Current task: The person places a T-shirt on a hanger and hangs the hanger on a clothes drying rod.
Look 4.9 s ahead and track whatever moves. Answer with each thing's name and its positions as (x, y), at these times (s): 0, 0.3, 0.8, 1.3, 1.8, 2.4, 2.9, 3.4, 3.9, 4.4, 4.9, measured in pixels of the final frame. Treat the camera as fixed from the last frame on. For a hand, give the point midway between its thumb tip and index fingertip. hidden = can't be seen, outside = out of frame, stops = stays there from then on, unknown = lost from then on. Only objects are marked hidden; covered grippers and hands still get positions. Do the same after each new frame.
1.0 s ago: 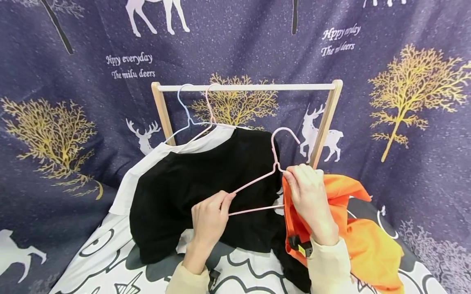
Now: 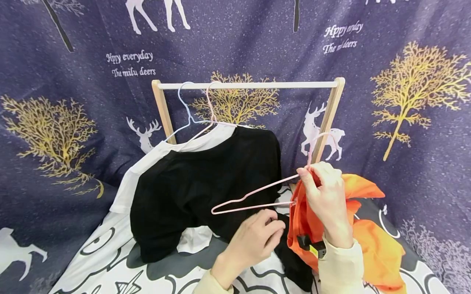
pink wire hanger: (308, 171) (313, 171) (328, 171) (332, 170) (327, 170) (309, 171) (294, 174) (276, 180) (261, 184) (248, 179) (237, 172)
orange T-shirt: (350, 229) (352, 230) (335, 230) (324, 224) (316, 223) (313, 223) (306, 226) (293, 229) (282, 233) (275, 232) (268, 228)
left hand: (281, 229) (295, 249) (273, 237) (243, 215) (231, 210) (236, 203) (240, 201) (241, 202) (239, 200) (228, 194) (212, 189)
right hand: (301, 172) (306, 172) (321, 171) (326, 170) (320, 173) (303, 175) (287, 177) (270, 184) (261, 186) (277, 184) (280, 185)

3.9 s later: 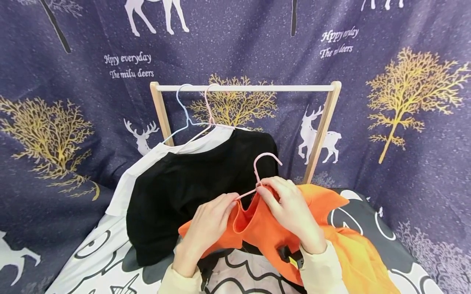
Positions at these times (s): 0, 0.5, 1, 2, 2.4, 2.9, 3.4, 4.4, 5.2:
pink wire hanger: (259, 186) (246, 181) (235, 175) (247, 161) (240, 162) (233, 162) (229, 158) (209, 107) (234, 110)
orange T-shirt: (280, 235) (272, 234) (266, 230) (262, 223) (259, 220) (253, 220) (247, 219) (230, 186) (241, 184)
left hand: (236, 202) (226, 196) (210, 191) (195, 198) (190, 196) (182, 197) (178, 195) (154, 151) (182, 147)
right hand: (258, 189) (275, 186) (278, 187) (291, 181) (288, 178) (315, 164) stops

